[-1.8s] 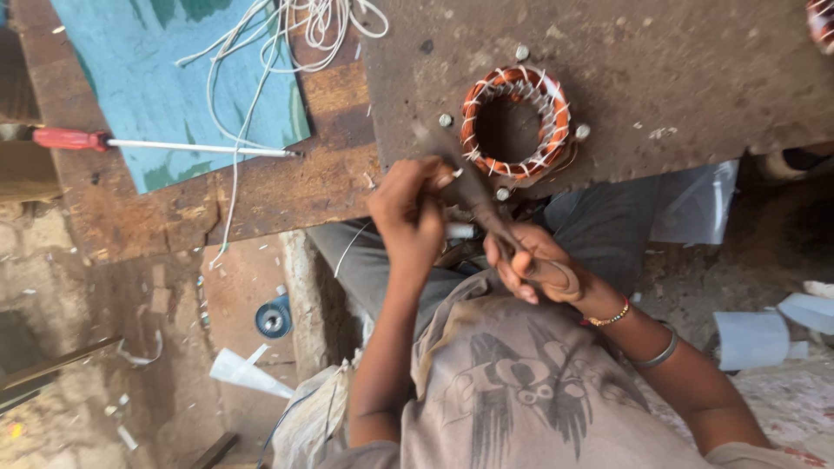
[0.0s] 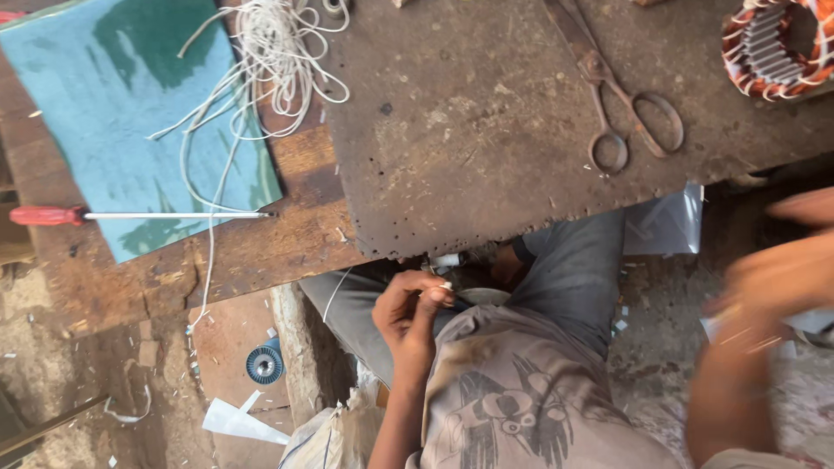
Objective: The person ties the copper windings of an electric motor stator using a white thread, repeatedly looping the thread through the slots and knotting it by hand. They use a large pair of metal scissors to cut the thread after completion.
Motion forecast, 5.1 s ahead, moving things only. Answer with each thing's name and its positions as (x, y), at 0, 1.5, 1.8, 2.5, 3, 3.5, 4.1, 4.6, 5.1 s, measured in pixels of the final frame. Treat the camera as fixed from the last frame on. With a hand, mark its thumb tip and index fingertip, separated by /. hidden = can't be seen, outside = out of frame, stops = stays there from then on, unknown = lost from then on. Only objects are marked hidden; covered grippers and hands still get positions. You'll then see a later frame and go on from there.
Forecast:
twisted copper wire needle: hidden (518, 253) (515, 265) (536, 254) (533, 280) (510, 284) (470, 245) (518, 257) (527, 290)
short white thread scrap: (446, 285) (493, 252) (479, 251) (505, 267) hidden hidden hidden hidden hidden
left hand: (445, 287)/(444, 284) (490, 274)/(487, 268) (500, 277)/(485, 273) (479, 295)/(489, 281) (476, 297)/(474, 280) (500, 282)/(492, 277) (464, 255)/(479, 260) (500, 285)/(499, 279) (519, 305)/(515, 295)
right hand: (685, 229)/(723, 189) (538, 263)/(538, 254) (532, 268)/(539, 258) (523, 277)/(531, 271) (580, 252)/(571, 243) (524, 287)/(523, 278) (510, 295)/(517, 296) (551, 275)/(548, 268) (549, 276)/(545, 270)

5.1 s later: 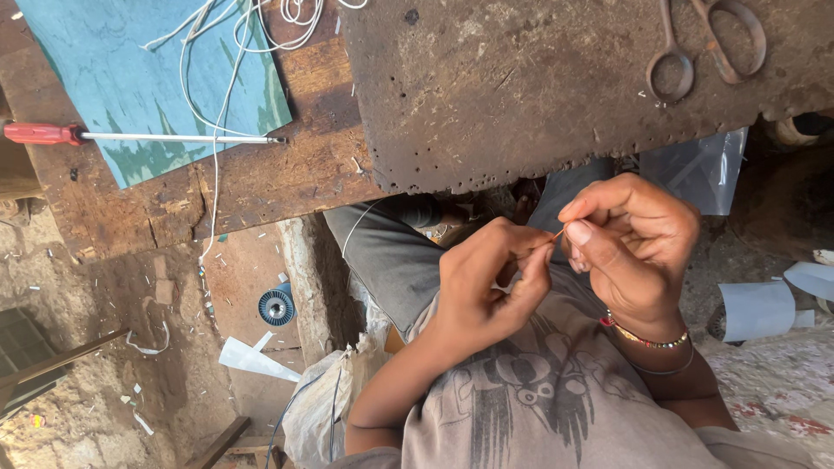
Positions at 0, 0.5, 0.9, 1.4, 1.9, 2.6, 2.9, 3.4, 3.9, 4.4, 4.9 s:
twisted copper wire needle: (556, 236) (561, 239) (568, 234) (550, 224) (543, 229) (553, 255) (546, 226) (549, 257) (542, 232) (543, 243) (448, 239)
left hand: (547, 251)/(543, 240) (551, 252)/(546, 243) (552, 246)/(549, 230) (534, 240)/(536, 222) (532, 239)/(530, 227) (539, 247)/(543, 238) (529, 250)/(534, 233) (535, 272)/(542, 255) (519, 263)/(531, 242) (519, 247)/(533, 248) (513, 261)/(522, 254)
right hand: (581, 221)/(577, 215) (585, 222)/(585, 220) (581, 221)/(582, 219) (556, 219)/(562, 218) (570, 229)/(559, 226) (570, 245)/(574, 242) (582, 227)/(575, 220) (566, 252)/(565, 253) (570, 236)/(562, 223) (562, 239)/(552, 238) (557, 242)/(552, 258)

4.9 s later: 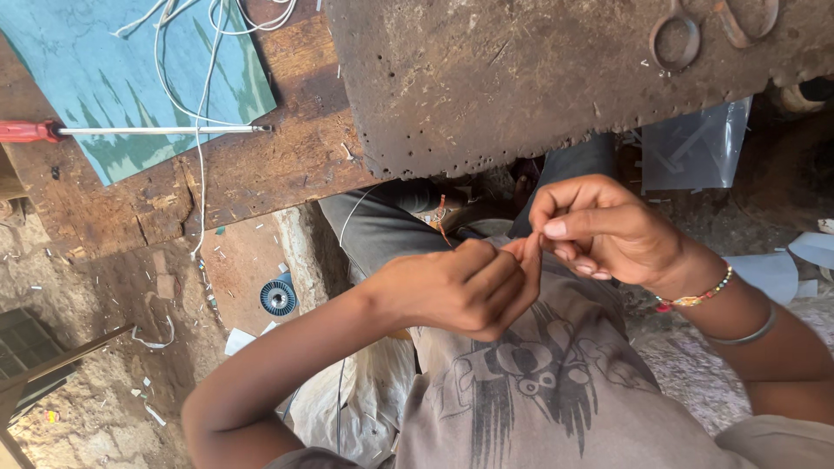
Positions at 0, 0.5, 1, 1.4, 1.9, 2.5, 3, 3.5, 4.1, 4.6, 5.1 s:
twisted copper wire needle: (446, 224) (547, 260) (529, 237) (520, 238) (518, 239) hidden hidden hidden hidden hidden (447, 226)
long white thread: hidden hidden hidden hidden hidden (331, 3) (661, 246) (573, 223) (597, 225) (524, 233) (639, 205)
left hand: (513, 244)/(522, 238) (525, 254)/(532, 255) (523, 245)/(520, 247) (505, 226)/(505, 234) (497, 247)/(502, 245) (381, 149)/(338, 115) outside (549, 227)/(564, 219) (516, 246)/(526, 245) (522, 239)/(527, 234) (459, 204)/(463, 201)
right hand: (557, 223)/(553, 239) (552, 255)/(552, 244) (543, 234)/(539, 232) (529, 254)/(535, 250) (545, 224)/(541, 234) (383, 52)/(397, 63) (791, 298)/(791, 301) (603, 226)/(599, 223) (684, 224)/(678, 229) (558, 242)/(554, 217) (824, 229)/(813, 224)

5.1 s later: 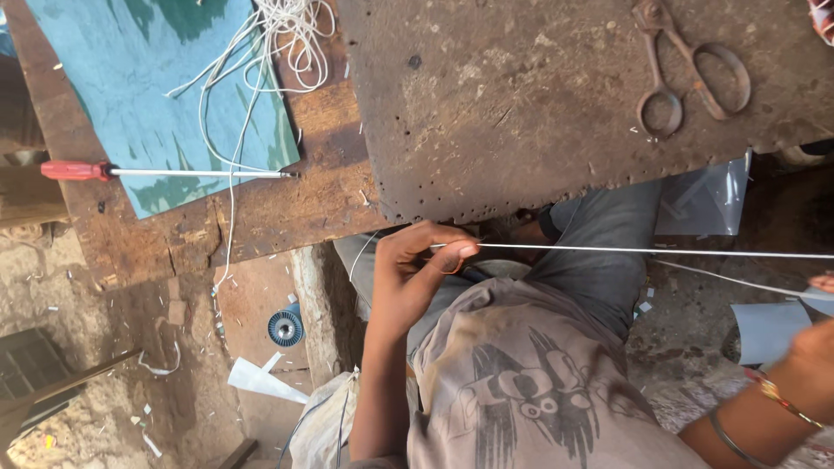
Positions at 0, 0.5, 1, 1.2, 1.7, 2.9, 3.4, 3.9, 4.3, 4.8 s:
twisted copper wire needle: (453, 266) (514, 272) (514, 203) (535, 218) (537, 262) (538, 271) (563, 266) (564, 268) (565, 270) (541, 276)
long white thread: (639, 251) (546, 241) (578, 235) (572, 243) (544, 254) (543, 257) (593, 199) (631, 196) (592, 232) (587, 294)
left hand: (466, 246)/(469, 243) (522, 241)/(512, 240) (500, 235)/(508, 219) (512, 235)/(521, 229) (522, 252)/(533, 234) (533, 254)/(521, 256) (532, 294)/(540, 275) (471, 270)/(480, 255) (553, 284)/(557, 276) (532, 286)/(532, 286)
right hand: (824, 281)/(813, 276) (559, 250)/(548, 240) (603, 241)/(603, 243) (596, 249)/(600, 246) (553, 255)/(550, 247) (568, 259)/(567, 264) (639, 213)/(628, 224) (654, 214)/(649, 226) (592, 260)/(586, 248) (561, 279)/(560, 269)

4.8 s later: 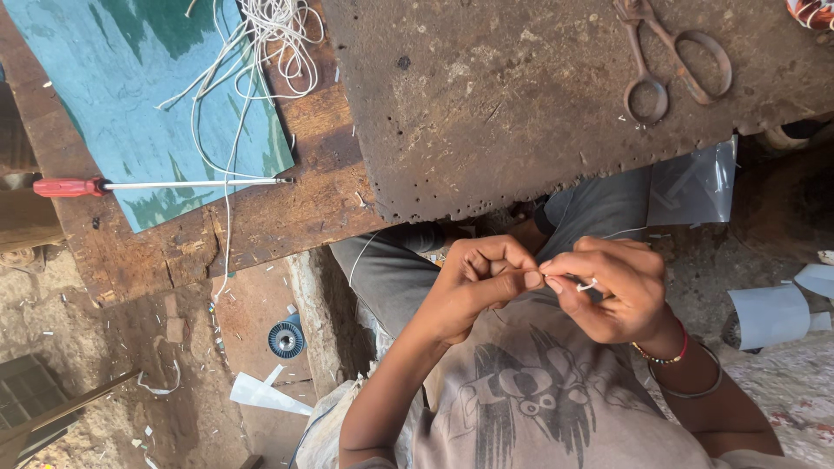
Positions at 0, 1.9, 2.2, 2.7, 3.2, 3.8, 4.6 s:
stator with bare copper windings: hidden (514, 54) (480, 113) (461, 123) (472, 122) (469, 115) (473, 124)
twisted copper wire needle: (540, 270) hidden (484, 263) (504, 259) (497, 252) (542, 215) (570, 194)
long white thread: (586, 284) (538, 209) (552, 240) (550, 239) (564, 234) (554, 284) (551, 265)
left hand: (531, 280)/(531, 280) (462, 213)/(456, 215) (485, 265)/(479, 265) (505, 264)/(498, 262) (466, 261)/(469, 255) (507, 167)/(483, 145) (513, 171)/(485, 84)
right hand: (559, 271)/(558, 262) outside (485, 45)/(488, 23) (417, 132)/(396, 79) (623, 249)/(605, 250) (575, 237)/(581, 236) (598, 223)/(603, 222)

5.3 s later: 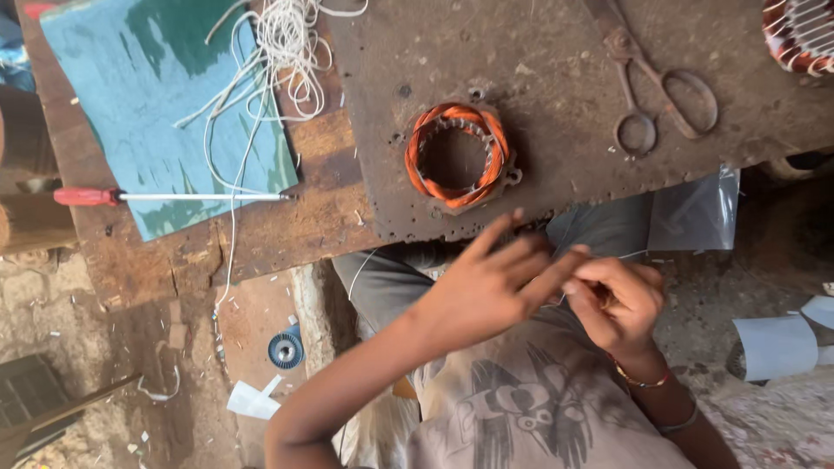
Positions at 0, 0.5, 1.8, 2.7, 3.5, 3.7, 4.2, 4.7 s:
stator with bare copper windings: (459, 156) (462, 150) (465, 149) (460, 141) (463, 143) stops
twisted copper wire needle: (538, 221) (515, 223) hidden hidden hidden hidden hidden hidden
long white thread: (563, 294) (524, 261) (598, 299) (505, 205) (547, 304) (482, 262) (496, 204) (502, 220)
left hand: (544, 299)/(578, 246) (482, 191)/(489, 153) (478, 209)/(480, 187) (466, 224)/(486, 194) (480, 186)/(480, 171) (485, 188)/(482, 177) (486, 188)/(481, 171) (486, 179)/(475, 167)
right hand: (571, 275)/(576, 276) (546, 246)/(554, 250) (710, 384)/(717, 375) (523, 229)/(528, 229) (625, 389)/(609, 388) (506, 226)/(514, 214) (510, 222)/(519, 222) (529, 233)/(518, 223)

